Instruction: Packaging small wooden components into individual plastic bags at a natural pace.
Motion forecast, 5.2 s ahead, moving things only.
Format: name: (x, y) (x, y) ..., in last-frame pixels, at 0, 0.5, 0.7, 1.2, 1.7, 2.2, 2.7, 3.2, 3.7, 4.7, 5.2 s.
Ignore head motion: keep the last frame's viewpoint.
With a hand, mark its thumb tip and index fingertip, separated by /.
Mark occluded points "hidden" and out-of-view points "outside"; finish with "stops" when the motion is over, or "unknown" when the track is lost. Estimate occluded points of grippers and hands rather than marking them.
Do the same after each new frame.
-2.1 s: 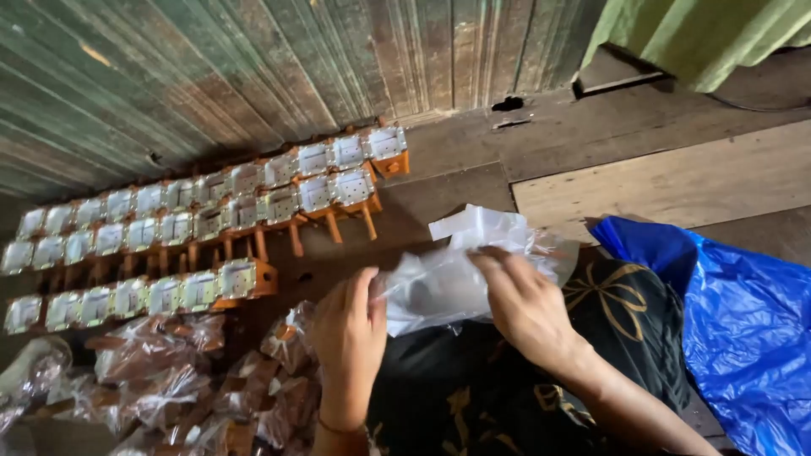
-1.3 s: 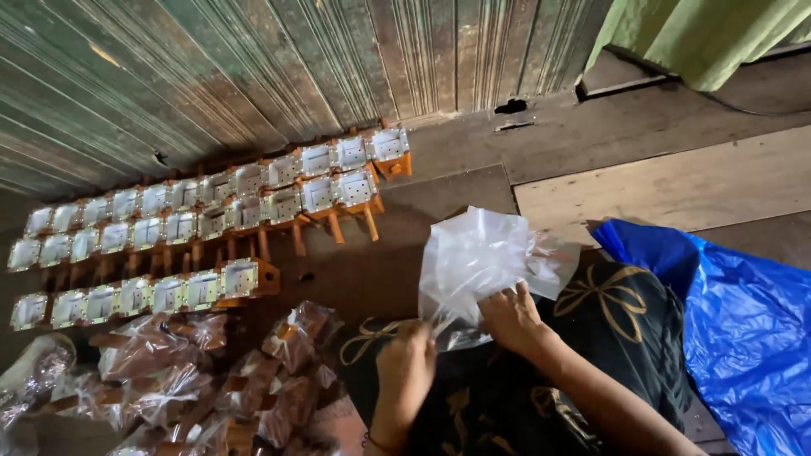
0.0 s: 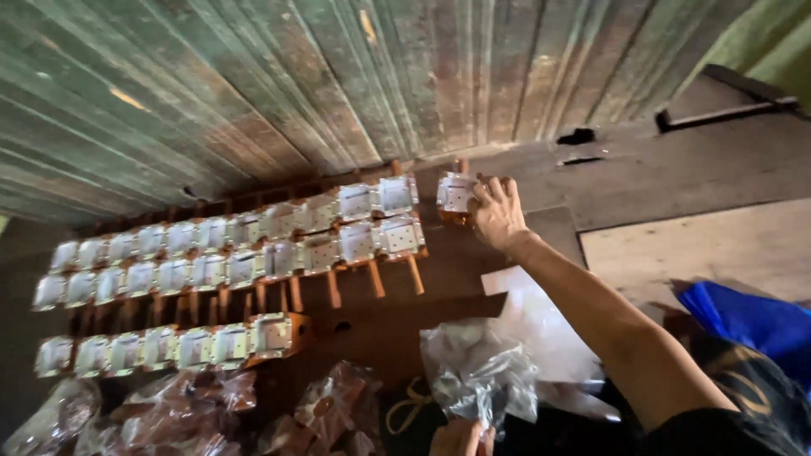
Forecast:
wooden burner with metal top: (459, 198) (642, 303) (622, 313) (627, 314) (617, 404) (531, 404) (515, 369) (527, 376) (546, 386) (542, 372) (535, 369)
clear plastic bag: (476, 371) (500, 397) (513, 405) (583, 416) (517, 410) (477, 412) (499, 386) (517, 369) (546, 379) (540, 368) (535, 366)
left hand: (488, 425)/(485, 426) (508, 441)/outside (527, 430)/(523, 418) (538, 417)/(539, 404) (527, 412)/(529, 405) (512, 422)/(516, 413) (556, 455)/(532, 425) (490, 393)/(477, 383) (523, 391)/(513, 384) (493, 337)/(496, 342) (518, 340)/(508, 322)
right hand: (474, 217)/(477, 204) (613, 320)/(634, 322) (631, 327)/(629, 322) (652, 335)/(647, 322) (653, 402)/(663, 396) (564, 391)/(571, 394) (549, 381)/(554, 392) (552, 375)/(580, 349) (595, 357)/(594, 364) (557, 333)/(554, 330) (504, 332)/(511, 328)

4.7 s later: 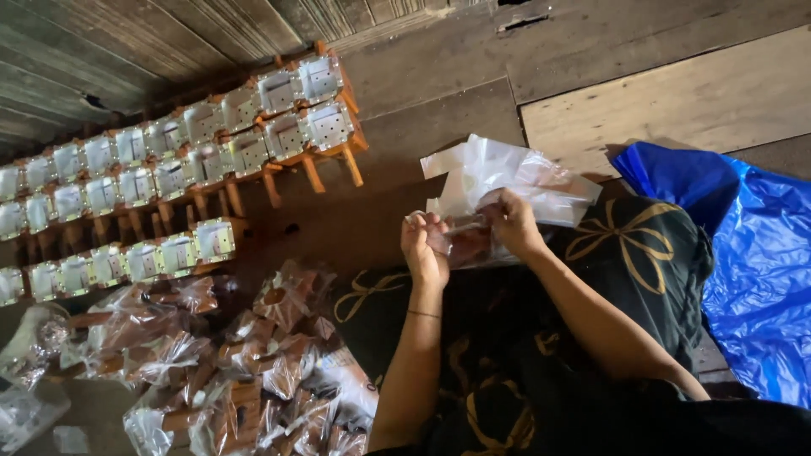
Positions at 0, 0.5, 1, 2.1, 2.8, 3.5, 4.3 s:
wooden burner with metal top: (466, 241) (464, 242) (461, 236) (457, 244) (458, 251) (450, 251) (442, 252)
clear plastic bag: (466, 238) (465, 239) (461, 232) (457, 240) (458, 247) (452, 247) (442, 249)
left hand: (418, 214)/(422, 219) (450, 217)/(439, 201) (439, 219)/(434, 206) (417, 243)/(422, 235) (434, 222)/(435, 216) (437, 228)/(422, 202) (428, 233)/(422, 212)
right hand: (484, 205)/(481, 202) (434, 210)/(445, 207) (475, 218)/(469, 204) (485, 225)/(486, 221) (452, 206)/(450, 208) (435, 212)/(428, 198) (437, 225)/(428, 213)

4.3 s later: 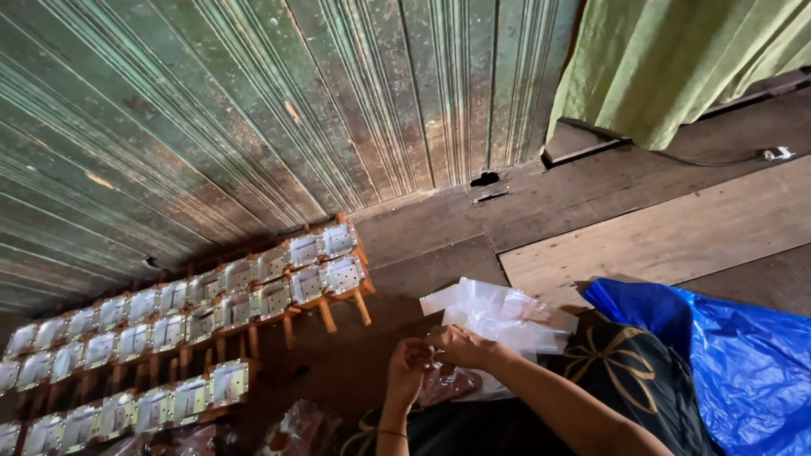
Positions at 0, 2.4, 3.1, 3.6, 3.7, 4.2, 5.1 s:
wooden burner with metal top: (444, 383) outside stops
clear plastic bag: (444, 380) outside stops
clear plastic bag: hidden (501, 328) (479, 329) (470, 363) (455, 370) (414, 417) (428, 412)
left hand: (429, 364)/(423, 344) outside outside (454, 428)/(390, 377) (426, 418)/(389, 397) (398, 424)/(412, 404) (410, 417)/(415, 414)
right hand: (437, 357)/(428, 345) (547, 316)/(540, 300) (510, 313)/(515, 318) (484, 365)/(485, 359) (472, 369)/(478, 362) outside (453, 410)/(443, 375)

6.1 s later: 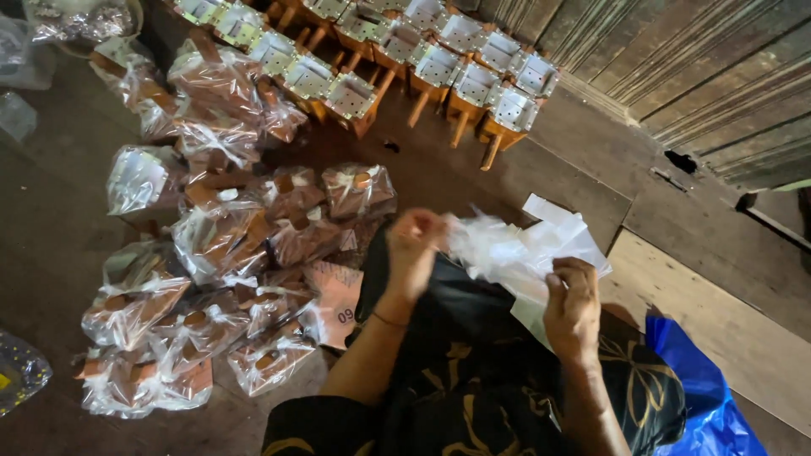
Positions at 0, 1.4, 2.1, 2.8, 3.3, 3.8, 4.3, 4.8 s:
wooden burner with metal top: (511, 117) (511, 117) (609, 206) (606, 317) (580, 304) (548, 279) (572, 284) (561, 281)
clear plastic bag: (494, 250) (495, 220) (525, 209) (629, 203) (592, 231) (561, 252) (570, 254) (576, 281)
left hand: (449, 220)/(443, 221) (466, 264)/(487, 259) (489, 216)/(513, 196) (577, 248)/(618, 253) (544, 260)/(545, 255) (542, 238)/(545, 245) (542, 250)/(545, 250) (624, 376)/(623, 354)
right hand: (551, 273)/(555, 279) (500, 162)/(520, 157) (585, 230)/(590, 224) (635, 342)/(610, 284) (597, 329)/(599, 288) (559, 312)/(583, 300) (576, 317)/(629, 290) (573, 319)/(614, 283)

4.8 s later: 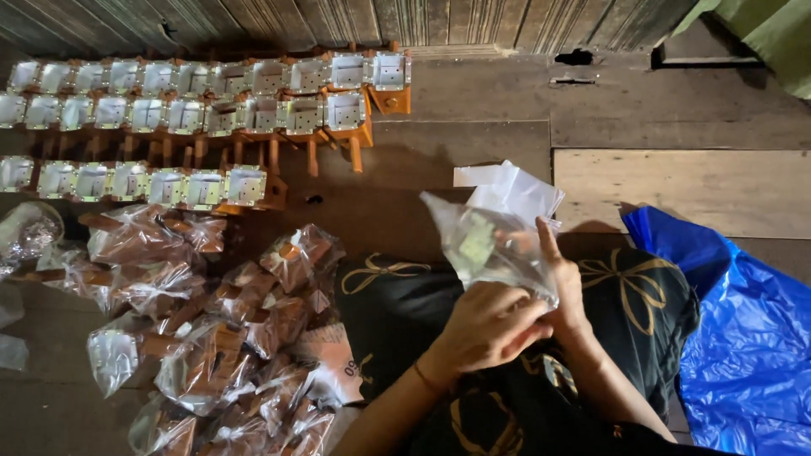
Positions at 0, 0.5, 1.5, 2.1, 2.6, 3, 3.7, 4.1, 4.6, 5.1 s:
wooden burner with metal top: (494, 247) (515, 225) (492, 240) (492, 243) (479, 244) (476, 240) (469, 242) (465, 243) (464, 241) (472, 239)
clear plastic bag: (492, 247) (512, 234) (490, 238) (493, 241) (479, 240) (474, 238) (469, 241) (465, 242) (464, 238) (471, 238)
left hand: (545, 325)/(543, 302) (473, 277)/(459, 266) (473, 226)/(475, 230) (458, 228)/(450, 223) (450, 213)/(447, 209) (465, 211)/(458, 194) (454, 221)/(449, 206) (450, 221)/(458, 210) (434, 223)/(438, 219) (447, 218)/(447, 216)
right hand: (526, 274)/(542, 222) (501, 256)/(509, 242) (502, 241)/(548, 226) (531, 235)/(526, 225) (504, 226)/(502, 221) (471, 207)/(471, 202) (475, 218)/(471, 214) (467, 242)/(466, 224) (487, 235)/(488, 231) (492, 217)/(493, 216)

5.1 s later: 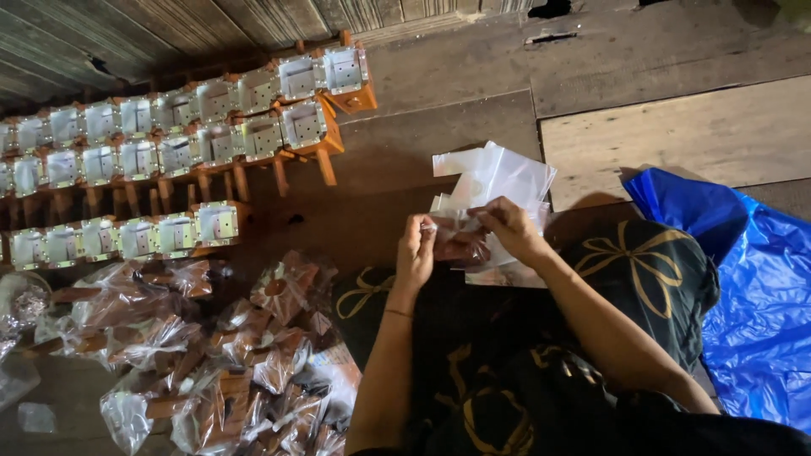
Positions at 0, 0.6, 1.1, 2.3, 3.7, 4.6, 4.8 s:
wooden burner with metal top: (461, 246) (461, 243) (453, 246) (489, 255) hidden hidden hidden
clear plastic bag: (461, 242) (462, 243) (453, 245) (486, 252) hidden hidden hidden
clear plastic bag: hidden hidden hidden hidden (481, 238) (438, 328) (407, 335)
left hand: (431, 227)/(431, 223) (450, 225)/(444, 194) (447, 226)/(441, 204) (459, 249)/(451, 235) outside (441, 325)/(431, 306) (394, 335)/(379, 314)
right hand: (480, 214)/(481, 213) (449, 215)/(448, 212) (453, 229)/(451, 227) (523, 221)/(528, 213) (519, 231)/(522, 211) (480, 339)/(489, 266) (469, 326)/(487, 272)

